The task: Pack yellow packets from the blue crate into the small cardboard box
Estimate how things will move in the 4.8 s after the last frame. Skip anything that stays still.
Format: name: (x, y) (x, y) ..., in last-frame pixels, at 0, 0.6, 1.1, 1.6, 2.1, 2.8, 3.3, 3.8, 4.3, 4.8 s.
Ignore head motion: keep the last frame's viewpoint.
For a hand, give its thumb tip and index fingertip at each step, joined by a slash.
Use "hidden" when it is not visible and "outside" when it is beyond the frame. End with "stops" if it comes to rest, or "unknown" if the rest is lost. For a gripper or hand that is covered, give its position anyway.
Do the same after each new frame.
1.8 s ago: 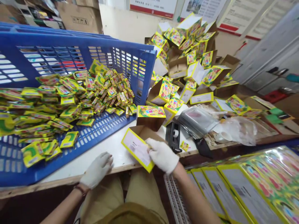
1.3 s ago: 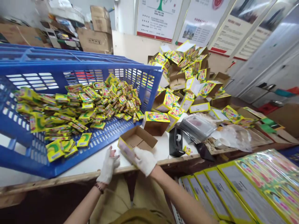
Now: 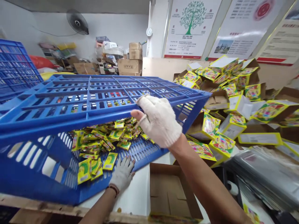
small open cardboard box: (171, 193) (171, 193) (171, 193) (181, 188) (181, 192) stops
large blue plastic crate: (98, 128) (106, 122) (122, 112) stops
stack of yellow packets: hidden hidden hidden hidden (142, 186) (134, 216) (108, 206) (133, 201) (134, 205) (157, 196)
right hand: (128, 110)/(136, 109) (125, 102)/(132, 101) (166, 201)/(164, 194) (170, 209)/(166, 206) (168, 197)/(164, 193) (138, 220)/(135, 213) (113, 209)/(108, 199) (137, 190)/(132, 186) (129, 215)/(131, 196) (152, 198)/(149, 178)

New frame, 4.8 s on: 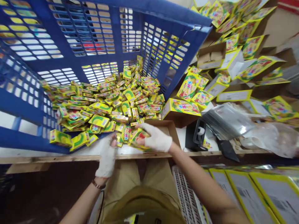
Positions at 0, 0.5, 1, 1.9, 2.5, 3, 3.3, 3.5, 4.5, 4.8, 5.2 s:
stack of yellow packets: (139, 139) (154, 142) (151, 144) stops
stack of yellow packets: hidden hidden hidden (132, 126) (145, 127) (142, 125) (139, 128) (135, 129) (149, 132) (148, 135) (148, 135)
right hand: (137, 143)/(134, 130) (151, 136)/(151, 137) (156, 146)/(152, 137) (150, 138)/(148, 127) (145, 126)/(148, 127) (142, 122)/(144, 120) (142, 124)/(139, 121) (139, 124)/(134, 125) (151, 130)/(151, 132) (150, 134)/(149, 134) (148, 133)/(149, 136)

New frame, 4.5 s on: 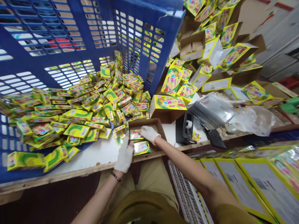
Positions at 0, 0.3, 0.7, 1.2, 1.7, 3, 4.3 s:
stack of yellow packets: hidden hidden hidden (119, 145) (135, 128) (94, 163) (144, 127)
left hand: (131, 141)/(130, 134) (131, 141)/(130, 135) (126, 141)/(121, 135) (116, 142)/(121, 142) (123, 141)/(123, 137) (86, 150)/(84, 157) (151, 148)/(144, 139)
right hand: (139, 132)/(140, 133) (138, 136)/(136, 136) (135, 136)/(137, 138) (133, 136)/(130, 130) (142, 125)/(139, 120) (107, 163)/(98, 159) (145, 126)/(142, 121)

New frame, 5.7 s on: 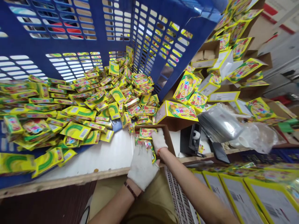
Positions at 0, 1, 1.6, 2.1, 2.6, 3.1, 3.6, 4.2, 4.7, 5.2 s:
stack of yellow packets: (147, 133) (143, 134) (140, 134) stops
stack of yellow packets: hidden hidden hidden hidden (104, 173) (104, 177) (104, 163) (106, 180) (109, 181) (100, 161)
left hand: (157, 159)/(149, 148) (157, 160)/(151, 151) (128, 137)/(136, 133) (105, 134)/(106, 132) (86, 154)/(89, 150) (92, 148)/(96, 140) (92, 155)/(102, 151) (95, 157)/(95, 158) (97, 150)/(99, 139) (84, 154)/(89, 146)
right hand: (147, 128)/(149, 127) (149, 131)/(149, 127) (143, 137)/(144, 134) (152, 138)/(153, 127) (112, 167)/(100, 155) (110, 170)/(107, 167) unknown

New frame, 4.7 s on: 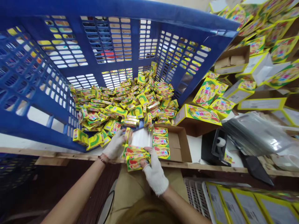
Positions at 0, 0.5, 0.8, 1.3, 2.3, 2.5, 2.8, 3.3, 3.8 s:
stack of yellow packets: (137, 158) (131, 144) (131, 147) (136, 147) (176, 154) (174, 154) (173, 154) (175, 154) (177, 155)
stack of yellow packets: hidden hidden hidden hidden hidden hidden hidden (135, 127) (136, 138)
left hand: (127, 137)/(128, 131) (119, 139)/(121, 135) (124, 138)/(126, 135) (122, 133)/(129, 132) (164, 159)/(164, 158) (165, 160)/(166, 158) (137, 129)/(138, 123) (135, 130)/(133, 129) (132, 141)/(131, 138)
right hand: (143, 161)/(144, 149) (133, 147)/(138, 142) (129, 153)/(136, 137) (139, 150)/(139, 137) (175, 155)/(170, 149) (174, 156)/(169, 149) (171, 156)/(166, 147) (161, 140)/(157, 135) (142, 135)/(139, 133)

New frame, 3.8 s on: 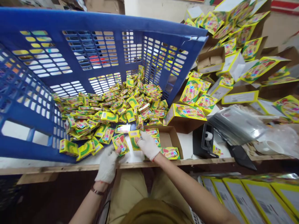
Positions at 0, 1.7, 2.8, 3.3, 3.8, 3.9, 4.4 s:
stack of yellow packets: (127, 142) (123, 154) (118, 155) (119, 149) (144, 144) (155, 145) (171, 139)
left hand: (123, 146)/(122, 143) (122, 142)/(125, 146) (107, 143)/(110, 140) (120, 155)/(120, 145) (142, 147)/(143, 139) (153, 145)/(153, 137) (161, 153)/(159, 146)
right hand: (133, 138)/(131, 137) (130, 150)/(125, 145) (123, 151)/(121, 148) (119, 154)/(115, 140) (148, 143)/(145, 137) (157, 145)/(153, 137) (173, 142)/(166, 136)

